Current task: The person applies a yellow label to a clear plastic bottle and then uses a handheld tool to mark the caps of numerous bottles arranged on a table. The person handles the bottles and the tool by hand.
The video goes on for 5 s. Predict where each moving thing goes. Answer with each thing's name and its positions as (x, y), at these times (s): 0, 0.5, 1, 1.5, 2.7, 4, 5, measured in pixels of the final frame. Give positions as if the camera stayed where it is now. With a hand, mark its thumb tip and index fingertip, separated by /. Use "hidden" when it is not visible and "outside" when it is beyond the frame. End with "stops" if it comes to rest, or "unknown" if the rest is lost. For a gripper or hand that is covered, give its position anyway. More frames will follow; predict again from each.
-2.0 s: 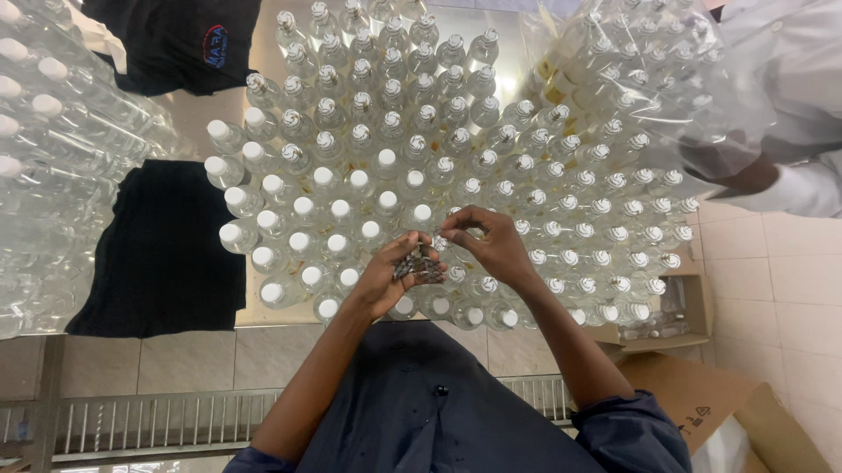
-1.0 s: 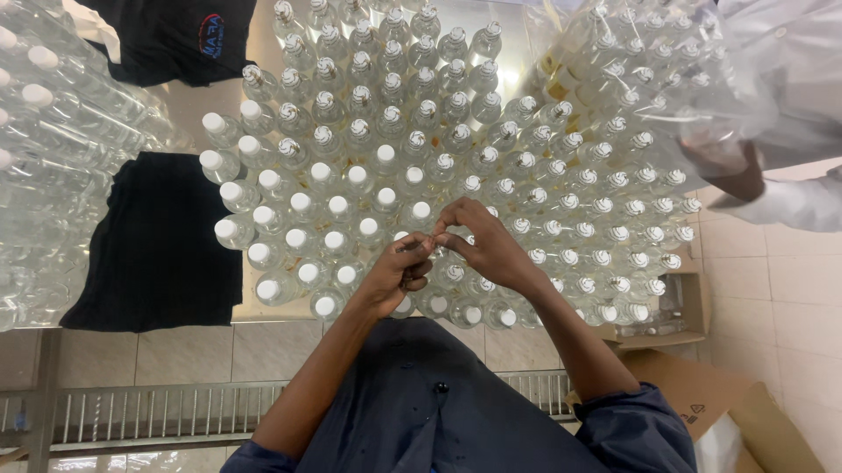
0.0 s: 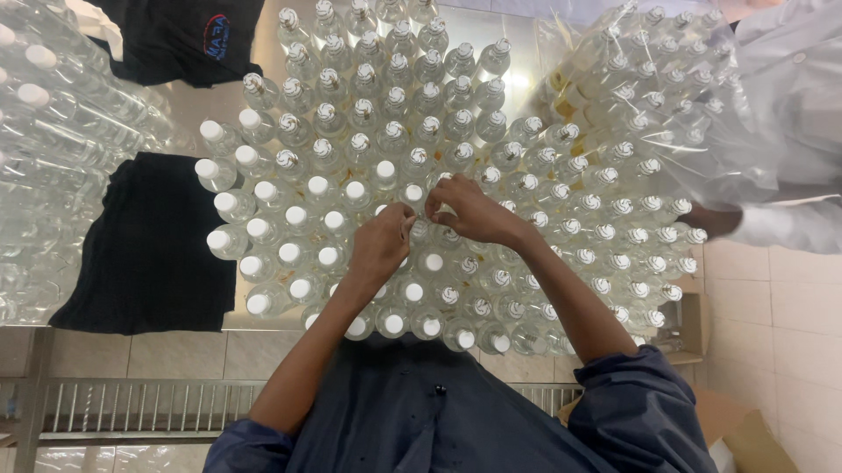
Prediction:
bunch of printed plastic cap seals: hidden hidden hidden hidden (378, 280) (321, 406) (453, 409)
left hand: (411, 217)/(409, 219) (422, 220)/(418, 219) (419, 217)/(416, 223) (419, 221)/(421, 222) (376, 243)/(415, 241) (332, 376)/(343, 395) (483, 400)/(477, 413)
right hand: (431, 222)/(434, 217) (430, 237)/(429, 232) (428, 245)/(425, 225) (424, 258)/(425, 227) (431, 302)/(429, 279) (307, 454)/(321, 432) (490, 451)/(500, 432)

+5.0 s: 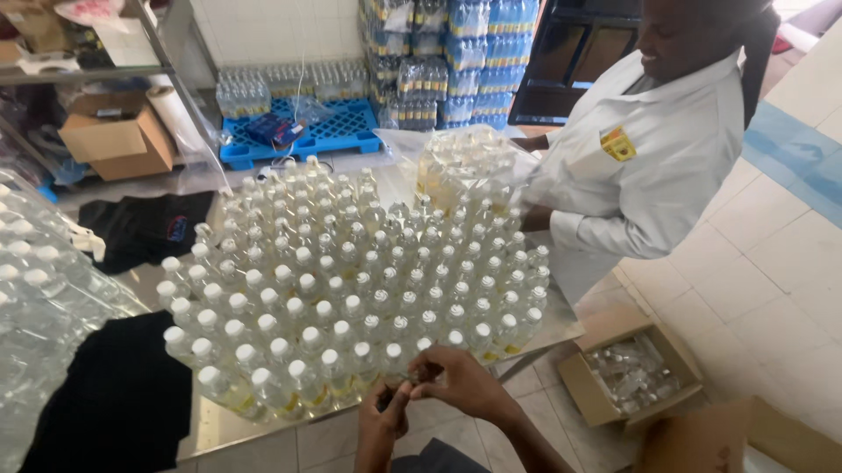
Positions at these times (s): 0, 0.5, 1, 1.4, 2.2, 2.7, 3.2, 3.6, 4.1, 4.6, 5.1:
bunch of printed plastic cap seals: (387, 398) (391, 416) (338, 421) (284, 407) (311, 392) (325, 327) (334, 306) (332, 313) (329, 321) (325, 331) (305, 361)
clear printed cap seal: (409, 382) (417, 392) (367, 394) (319, 379) (324, 362) (349, 308) (348, 291) (353, 305) (354, 305) hidden hidden
left hand: (408, 379)/(409, 396) (407, 394)/(410, 414) (356, 396)/(361, 415) (303, 384)/(307, 400) (322, 364)/(335, 368) (338, 304)/(359, 313) (347, 293)/(348, 293) (343, 306)/(348, 306) (349, 306)/(352, 310) (315, 300)/(348, 304) (300, 330)/(325, 334)
right hand: (410, 394)/(414, 377) (422, 383)/(426, 379) (374, 385)/(373, 375) (337, 370)/(340, 367) (326, 358)/(325, 355) (359, 311)/(359, 308) (355, 289)/(356, 287) (360, 300)/(362, 299) (368, 309)/(359, 303) (332, 314)/(327, 306) (313, 346)/(306, 337)

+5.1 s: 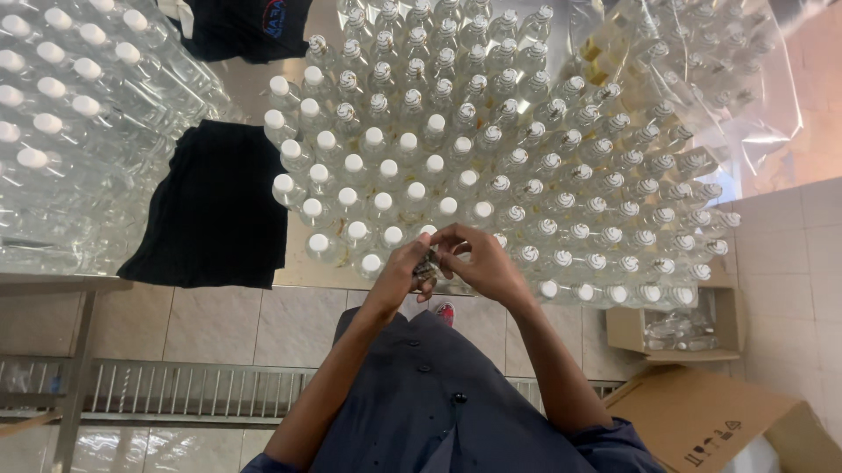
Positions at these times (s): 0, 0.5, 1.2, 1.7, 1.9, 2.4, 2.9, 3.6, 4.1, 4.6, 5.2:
bunch of printed plastic cap seals: (424, 267) (419, 257) (456, 254) (449, 222) (438, 227) (437, 230) hidden hidden (416, 259) (413, 277) (428, 257)
clear printed cap seal: (434, 252) (459, 254) (494, 245) (483, 217) (473, 217) (467, 221) (463, 230) (464, 234) hidden hidden hidden
left hand: (428, 234)/(448, 240) (443, 249)/(451, 236) (486, 247)/(487, 246) (481, 219)/(479, 218) (468, 221)/(467, 219) (456, 224)/(459, 220) (451, 229)/(451, 228) (466, 246)/(457, 229) (405, 219)/(448, 231) (407, 238)/(445, 235) (458, 255)/(457, 258)
right hand: (439, 258)/(432, 243) (468, 248)/(472, 241) (494, 249)/(500, 239) (489, 220)/(491, 209) (482, 222)/(481, 211) (479, 219)/(475, 220) (482, 230)/(471, 223) (473, 243)/(467, 229) (444, 236)/(442, 233) (419, 263)/(416, 252) (462, 249)/(461, 234)

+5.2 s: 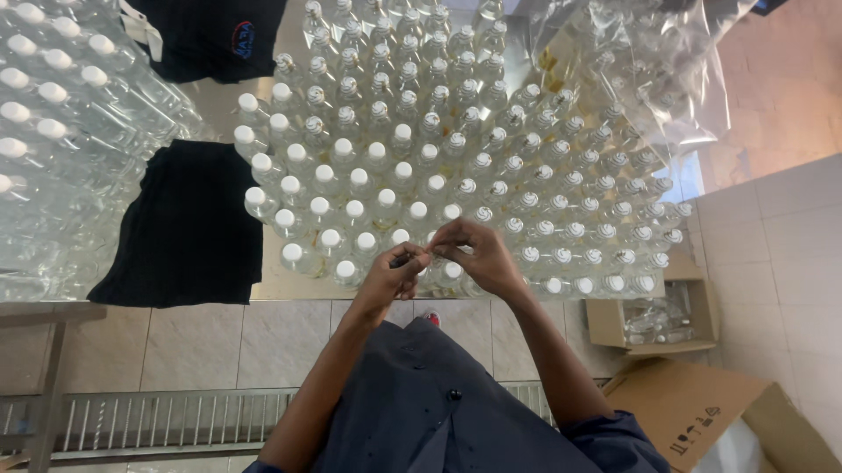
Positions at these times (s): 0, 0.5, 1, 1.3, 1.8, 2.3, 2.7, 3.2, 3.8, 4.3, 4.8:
bunch of printed plastic cap seals: (400, 261) (381, 265) (385, 263) (389, 266) hidden hidden hidden hidden (400, 296) (365, 312) (328, 320)
clear printed cap seal: (430, 252) (416, 252) (419, 251) (420, 250) (418, 262) (418, 269) (415, 270) (415, 268) (417, 270) hidden hidden
left hand: (428, 258)/(428, 261) (412, 254)/(412, 254) (413, 255)/(416, 253) (408, 254)/(420, 249) (408, 261)/(412, 256) (415, 282)/(412, 268) (415, 283)/(410, 266) (413, 285)/(405, 262) (414, 287)/(405, 265) (349, 278)/(388, 275) (317, 288)/(359, 287)
right hand: (431, 251)/(429, 237) (426, 247)/(418, 241) (427, 256)/(423, 253) (431, 253)/(429, 249) (427, 261)/(431, 258) (429, 277)/(425, 276) (428, 278)/(419, 269) (424, 275)/(420, 256) (427, 276)/(421, 255) (364, 309)/(358, 288) (329, 305)/(324, 288)

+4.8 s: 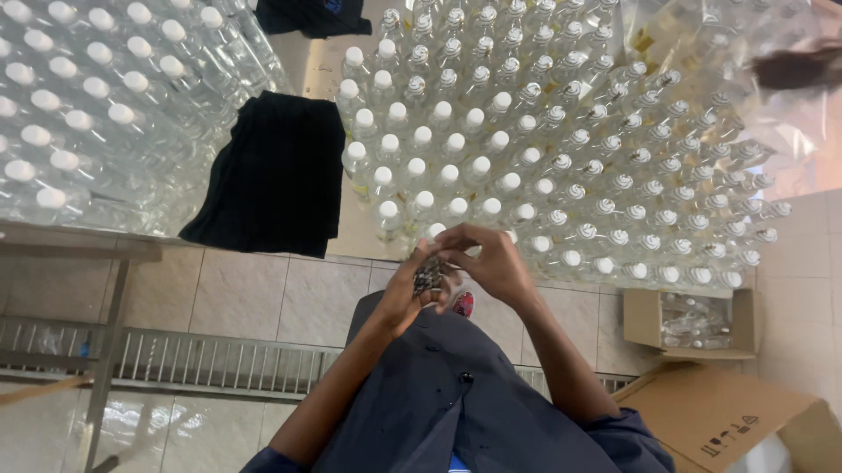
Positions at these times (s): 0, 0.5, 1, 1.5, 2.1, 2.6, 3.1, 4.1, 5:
bunch of printed plastic cap seals: (426, 276) (428, 281) (469, 234) (496, 143) hidden hidden hidden hidden hidden
clear printed cap seal: hidden (451, 264) (495, 223) (532, 138) (505, 93) stops
left hand: (422, 243)/(455, 248) (442, 270)/(452, 274) (496, 225)/(493, 241) (524, 130)/(525, 136) (498, 87)/(495, 87) (498, 96)/(499, 91) (498, 95)/(498, 94) (493, 111)/(500, 98) (490, 107)/(499, 90)
right hand: (438, 259)/(436, 242) (457, 267)/(461, 249) (511, 221)/(503, 225) (543, 152)/(540, 147) (516, 83)/(517, 84) (518, 88)/(520, 86) (522, 79)/(522, 83) (515, 98)/(510, 94) (515, 105)/(511, 95)

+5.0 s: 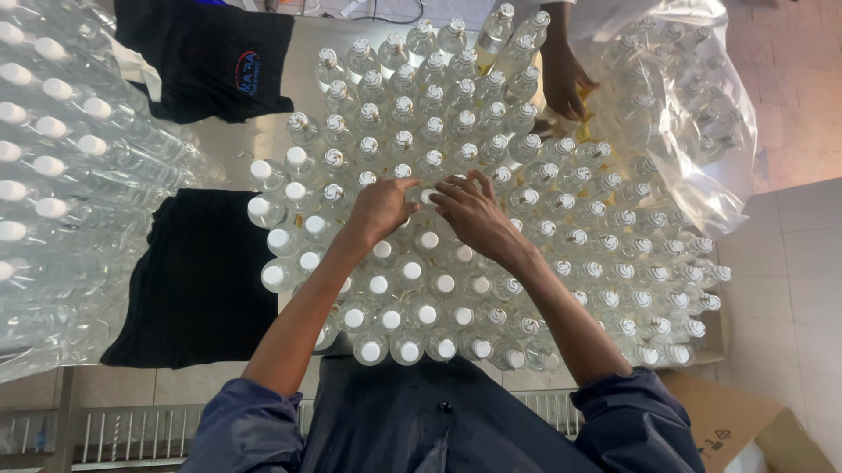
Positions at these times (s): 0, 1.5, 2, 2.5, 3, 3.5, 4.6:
bunch of printed plastic cap seals: hidden (354, 313) (348, 298) (362, 237) (377, 208) hidden (354, 241)
clear printed cap seal: hidden (380, 312) (380, 306) (391, 248) (399, 214) (400, 217) (386, 221)
left hand: (414, 205)/(422, 183) (381, 311)/(383, 314) (379, 306)/(378, 309) (391, 244)/(395, 250) (395, 206)/(400, 203) (391, 215)/(394, 215) (354, 194)/(394, 204)
right hand: (436, 210)/(431, 198) (379, 319)/(379, 303) (380, 316)/(382, 306) (391, 262)/(393, 254) (410, 219)/(414, 215) (407, 229)/(413, 224) (391, 236)/(387, 222)

